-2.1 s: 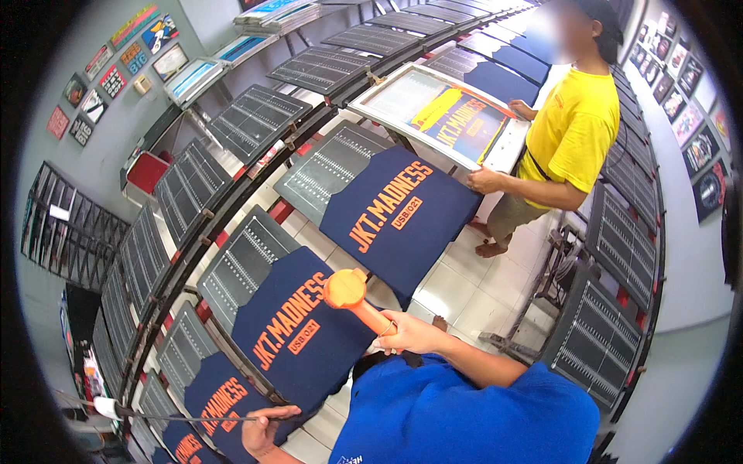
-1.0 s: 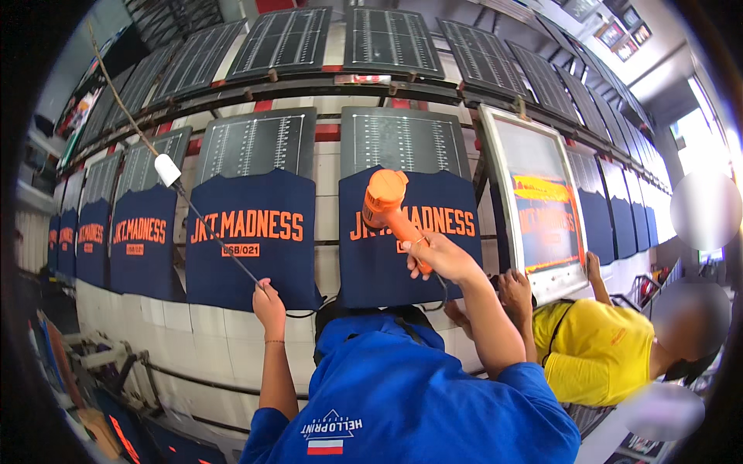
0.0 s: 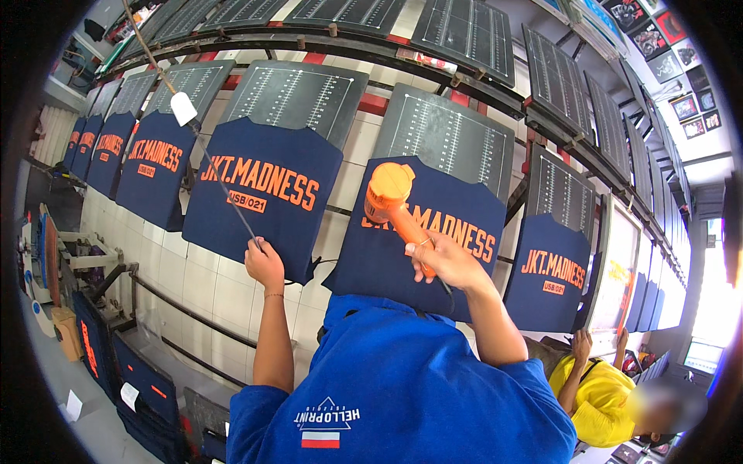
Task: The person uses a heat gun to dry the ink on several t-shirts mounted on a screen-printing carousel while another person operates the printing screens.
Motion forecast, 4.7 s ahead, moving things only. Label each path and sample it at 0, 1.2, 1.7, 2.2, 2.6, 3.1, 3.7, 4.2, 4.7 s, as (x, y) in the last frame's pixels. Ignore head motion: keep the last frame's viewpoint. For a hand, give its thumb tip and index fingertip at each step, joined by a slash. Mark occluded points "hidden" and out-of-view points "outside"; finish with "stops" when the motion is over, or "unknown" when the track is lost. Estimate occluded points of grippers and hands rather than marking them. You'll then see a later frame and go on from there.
orange heat gun: (392, 200) (404, 211) (429, 194) (431, 220) (440, 208) (452, 210) (471, 209) (481, 213) (487, 211)
power cord with white plug: (188, 118) (195, 115) (190, 119) (198, 114) (190, 120) (200, 109) (204, 101) stops
left hand: (260, 238)/(260, 241) (260, 239)/(259, 241) (260, 238)/(258, 240) (259, 238)/(258, 240) (259, 238)/(257, 240) (256, 240)/(253, 236) (372, 246)/(359, 217) (391, 230)/(380, 202) unknown
right hand: (407, 245)/(410, 251) (417, 256)/(419, 260) (429, 236)/(428, 240) (436, 265)/(436, 270) (443, 253)/(442, 258) (455, 255)/(453, 260) (464, 254)/(461, 260) (472, 257)/(468, 262) (477, 253)/(472, 259)

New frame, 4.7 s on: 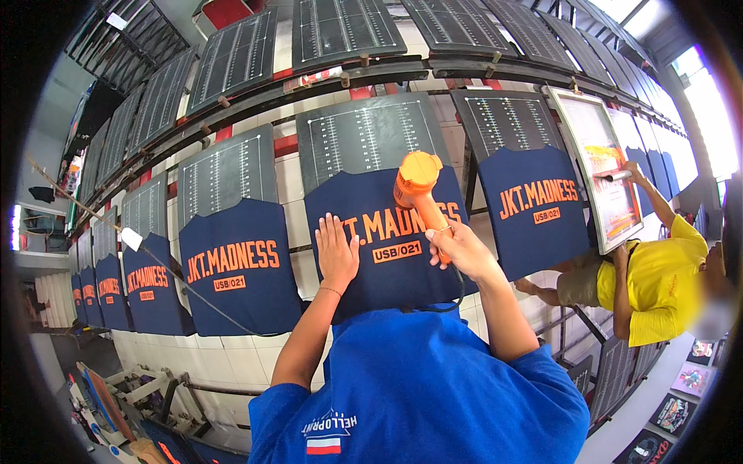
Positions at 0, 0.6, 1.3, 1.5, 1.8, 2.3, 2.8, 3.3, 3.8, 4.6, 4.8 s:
orange heat gun: (419, 189) (436, 190) (452, 188) (460, 216) (457, 187) (468, 190) (480, 216) (483, 194) (483, 222) (429, 241) (407, 242)
right hand: (429, 234)/(431, 240) (442, 233)/(442, 239) (460, 232)/(458, 237) (472, 254)/(472, 260) (463, 229)/(461, 234) (473, 228)/(469, 234) (483, 257)/(480, 261) (483, 231)/(480, 240) (477, 265)/(476, 268) (445, 284)/(446, 286) (426, 286)/(430, 287)

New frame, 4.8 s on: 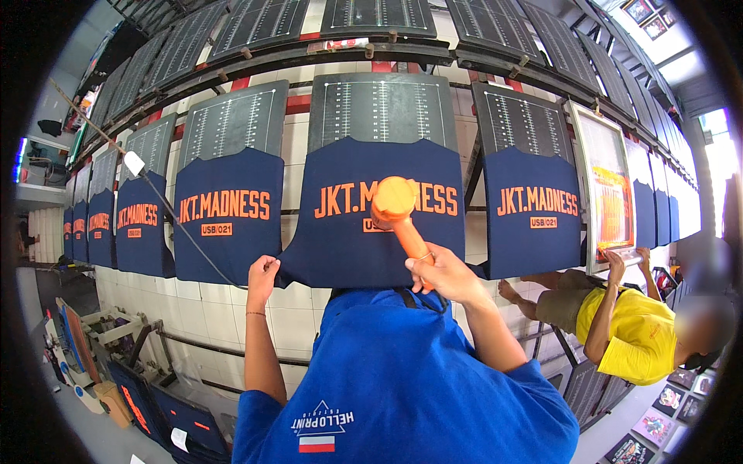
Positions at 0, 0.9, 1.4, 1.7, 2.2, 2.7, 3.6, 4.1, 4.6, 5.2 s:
orange heat gun: (397, 213) (454, 226) (526, 177) (539, 166) (548, 159) (483, 134) (333, 206) (290, 201) (274, 175) (275, 193)
power cord with white plug: (138, 168) (138, 168) (138, 168) (138, 168) (138, 168) (138, 168) (139, 166) (131, 199) (129, 228) (135, 218)
left hand: (277, 260)/(277, 264) (275, 259)/(277, 260) (295, 185)/(305, 188) (301, 166)/(304, 169) (292, 172)/(290, 176) (290, 170)/(289, 175) (225, 252)/(210, 248) (196, 297)/(195, 296) (191, 300)/(194, 299) (198, 297)/(201, 295)
right hand: (408, 260)/(412, 263) (462, 270)/(452, 249) (527, 240)/(506, 207) (542, 217)/(523, 197) (547, 205)/(534, 190) (474, 171)/(476, 155) (349, 256)/(349, 219) (281, 254)/(295, 225) (257, 222)/(275, 210) (256, 236)/(279, 220)

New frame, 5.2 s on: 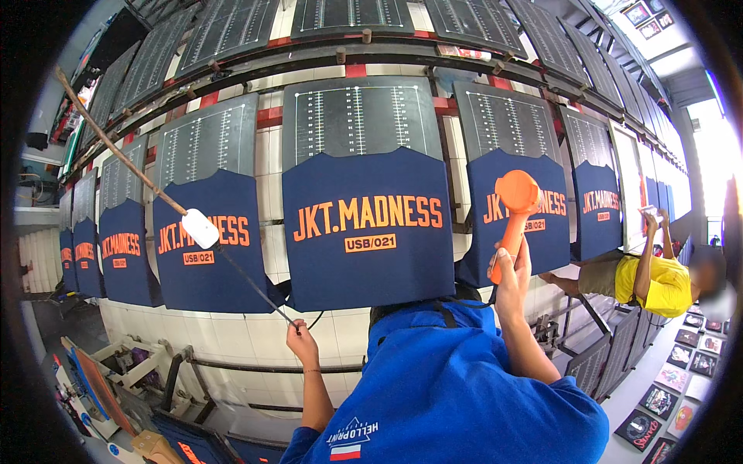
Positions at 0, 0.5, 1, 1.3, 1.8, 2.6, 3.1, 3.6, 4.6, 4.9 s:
orange heat gun: (515, 206) (520, 216) (517, 218) (516, 238) (582, 270) (609, 252) (627, 223) (641, 198) (637, 192) (638, 200)
power cord with white plug: (208, 238) (213, 233) (239, 221) (273, 225) (563, 261) (630, 215) (600, 186) (569, 163) (616, 158) (616, 158)
left hand: (301, 325)/(303, 322) (308, 324)/(309, 320) (338, 318)/(339, 315) (377, 317)/(377, 315) (495, 306)/(493, 304) (545, 272)/(541, 272) (516, 257)/(513, 259) (489, 269)/(486, 269) (552, 218)/(543, 214) (549, 220)/(550, 227)
right hand: (503, 248)/(509, 231) (502, 263)/(514, 239) (503, 272)/(514, 232) (517, 296)/(511, 244) (582, 304)/(573, 280) (610, 281)/(605, 264) (629, 248)/(623, 241) (646, 216)/(638, 218) (641, 209)/(637, 216) (643, 217)/(637, 222)

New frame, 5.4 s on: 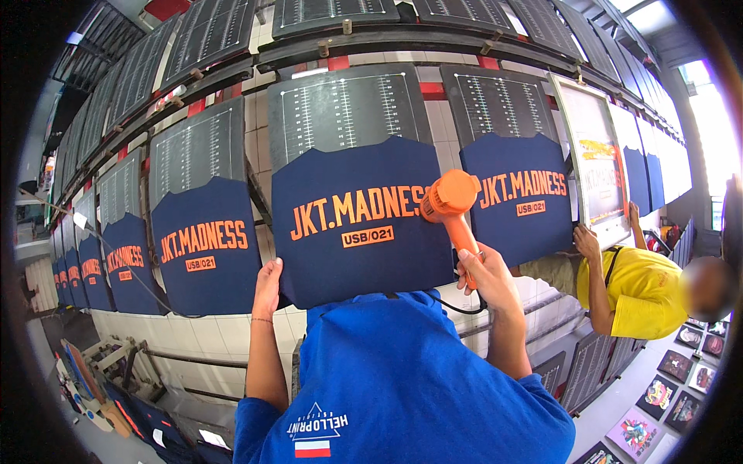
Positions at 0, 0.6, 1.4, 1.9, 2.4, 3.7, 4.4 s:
orange heat gun: (453, 205) (442, 178) (429, 201) (411, 184) (404, 205) (357, 207) (336, 183)
left hand: (279, 259)/(285, 266) (271, 268)/(267, 277) (270, 181)/(274, 186) (263, 184)/(260, 187) (200, 239)/(188, 238) (203, 245)/(188, 249) (227, 241)/(208, 235)
right hand: (463, 247)/(459, 257) (447, 219)/(444, 230) (444, 245)/(442, 253) (423, 226)/(422, 234) (418, 248)/(419, 254) (379, 246)/(384, 254) (352, 230)/(360, 237)

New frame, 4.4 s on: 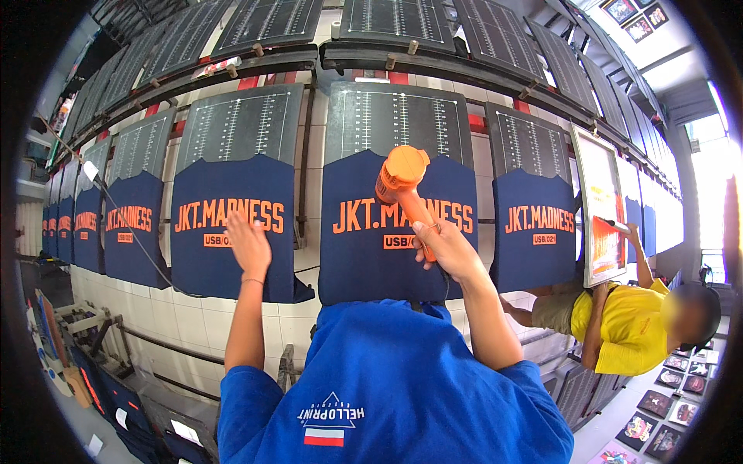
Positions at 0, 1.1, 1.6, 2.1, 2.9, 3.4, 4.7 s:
orange heat gun: (403, 182) (369, 184) (359, 187) (351, 210) (392, 220) (405, 231) (458, 235)
power cord with white plug: (94, 175) (94, 175) (96, 171) (91, 186) (89, 193) (102, 165) (96, 178)
left hand: (253, 225)/(233, 215) (210, 243)/(193, 243) (164, 275)/(152, 281) (181, 277)/(179, 277) (200, 275)/(196, 275) stops
right hand: (413, 227)/(413, 236) (382, 228)/(386, 235) (372, 229)/(377, 239) (370, 252)/(378, 260) (408, 264)/(412, 271) (421, 274)/(422, 281) (464, 275)/(460, 283)

